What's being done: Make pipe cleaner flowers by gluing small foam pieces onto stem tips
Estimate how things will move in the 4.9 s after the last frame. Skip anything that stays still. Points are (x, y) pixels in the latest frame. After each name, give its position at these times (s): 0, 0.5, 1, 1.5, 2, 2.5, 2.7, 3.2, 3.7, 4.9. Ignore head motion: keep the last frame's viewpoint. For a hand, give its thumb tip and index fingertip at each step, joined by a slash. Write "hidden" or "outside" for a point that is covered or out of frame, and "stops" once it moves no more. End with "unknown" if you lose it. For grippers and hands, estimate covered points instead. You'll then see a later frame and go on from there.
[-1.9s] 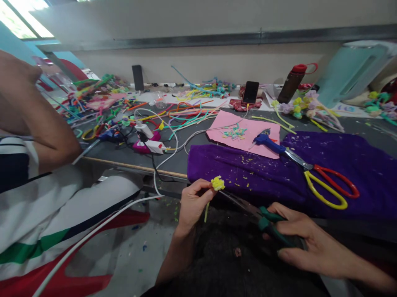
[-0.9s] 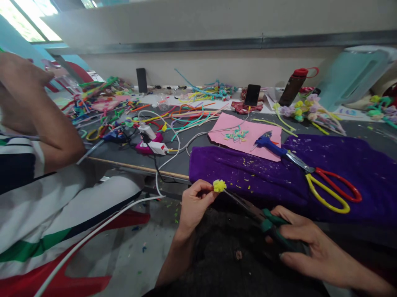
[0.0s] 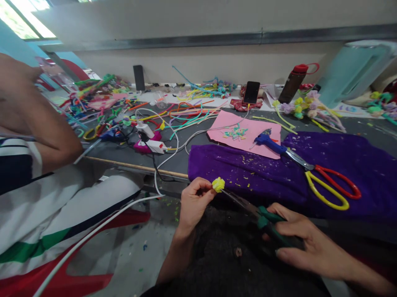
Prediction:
green-handled needle-nose pliers: (262, 218) (262, 217) (265, 218) (271, 219) (265, 217) (264, 216) (264, 215) (264, 213) (265, 217) (267, 216)
right hand: (280, 252)/(275, 253) (276, 248)/(269, 248) (290, 248)/(274, 248) (290, 256)/(281, 253) (282, 252)/(280, 252) (280, 247)/(274, 250) (281, 247)/(275, 251) (288, 246)/(277, 247) (283, 250)/(280, 252) (292, 241)/(280, 248)

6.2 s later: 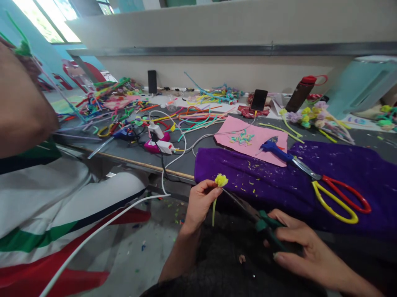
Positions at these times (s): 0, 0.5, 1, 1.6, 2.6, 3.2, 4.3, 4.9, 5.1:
yellow pipe cleaner flower with pale green stem: (221, 181) (223, 182) (223, 183) (226, 186) (228, 188) (228, 188) (218, 189) stops
green-handled needle-nose pliers: (261, 221) (264, 220) (267, 221) (267, 221) (267, 220) (270, 220) (268, 224) (264, 223) (263, 222)
left hand: (222, 190)/(219, 188) (224, 191)/(221, 191) (224, 191)/(223, 192) (226, 194)/(224, 196) (229, 196)/(228, 199) (227, 194)/(228, 197) (219, 195)/(222, 195) (219, 192)/(223, 198) (220, 193)/(224, 200)
right hand: (277, 257)/(273, 257) (279, 255)/(281, 258) (283, 257)/(286, 260) (282, 256)/(282, 259) (283, 251)/(280, 256) (293, 248)/(283, 255) (288, 262)/(283, 262) (281, 259)/(280, 261) (279, 258)/(279, 259)

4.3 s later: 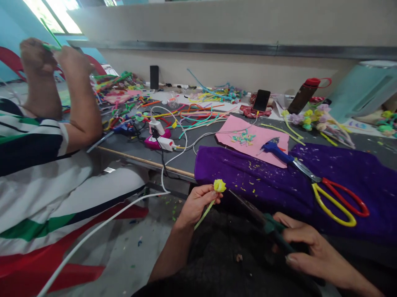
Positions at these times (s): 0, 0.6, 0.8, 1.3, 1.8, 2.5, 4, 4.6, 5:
yellow pipe cleaner flower with pale green stem: (218, 187) (220, 186) (221, 186) (224, 188) (224, 189) (223, 190) (215, 182) (224, 195) (223, 193)
green-handled needle-nose pliers: (268, 224) (264, 222) (263, 221) (263, 221) (262, 222) (265, 222) (269, 230) (290, 246) (282, 235)
left hand: (219, 194)/(222, 194) (219, 191)/(223, 197) (220, 192)/(224, 198) (223, 194)/(226, 200) (223, 195)/(226, 200) (223, 197)/(225, 200) (214, 191)/(217, 192) (222, 202)/(222, 206) (224, 201)/(227, 204)
right hand: (287, 262)/(282, 262) (280, 259)/(278, 260) (278, 258)/(278, 259) (277, 257)/(276, 257) (277, 254)/(276, 259) (286, 246)/(277, 256) (290, 265)/(282, 262) (308, 288)/(304, 279) (298, 272)/(294, 268)

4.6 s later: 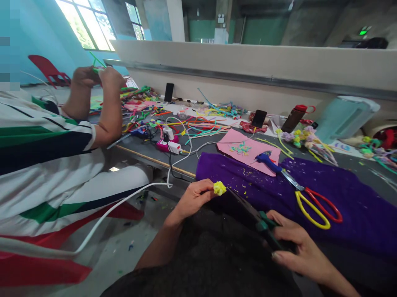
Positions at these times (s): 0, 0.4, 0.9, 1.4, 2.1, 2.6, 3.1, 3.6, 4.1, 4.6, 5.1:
yellow pipe cleaner flower with pale green stem: (219, 189) (218, 188) (219, 189) (235, 176) (257, 160) (252, 158) (260, 168) (259, 177) (258, 174) (255, 171) (252, 170)
green-handled needle-nose pliers: (262, 223) (258, 214) (259, 212) (256, 176) hidden hidden (278, 174) stops
left hand: (216, 193)/(217, 198) (219, 194)/(220, 198) (219, 195)/(217, 195) (232, 181)/(230, 180) (265, 167)/(257, 169) (257, 167)/(258, 168) (264, 177)/(262, 180) (266, 187)/(264, 187) (264, 184)/(264, 184) (263, 180)/(260, 181) (258, 177)/(256, 178)
right hand: (275, 258)/(275, 256) (270, 249)/(269, 249) (267, 247)/(265, 248) (256, 195)/(263, 196) (253, 187)/(250, 185) (259, 181)/(256, 187) (266, 178)/(261, 186) (264, 192)/(259, 201) (266, 191)/(263, 198) (268, 185)/(261, 194) (261, 192)/(261, 200)

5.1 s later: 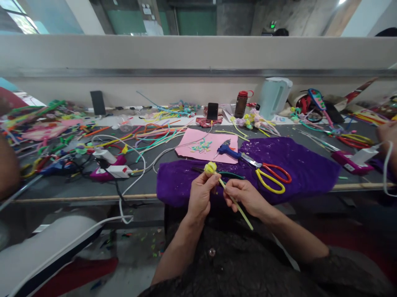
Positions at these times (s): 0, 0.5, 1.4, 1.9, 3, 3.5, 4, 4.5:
yellow pipe cleaner flower with pale green stem: (212, 170) (176, 163) (184, 170) (185, 171) (189, 174) (188, 173) (224, 175) (241, 134)
green-handled needle-nose pliers: (221, 174) (221, 174) (208, 175) (212, 176) stops
left hand: (218, 176)/(218, 177) (186, 167)/(186, 169) (191, 176)/(191, 177) (192, 176)/(191, 178) (194, 180)/(193, 183) (195, 179)/(192, 183) (230, 184)/(228, 187) (228, 183)/(229, 184)
right hand: (225, 190)/(228, 197) (249, 212)/(256, 218) (218, 183)/(217, 184) (217, 188)/(218, 189) (239, 203)/(238, 206) (282, 225)/(280, 227) (229, 194)/(228, 195) (250, 150)/(251, 154)

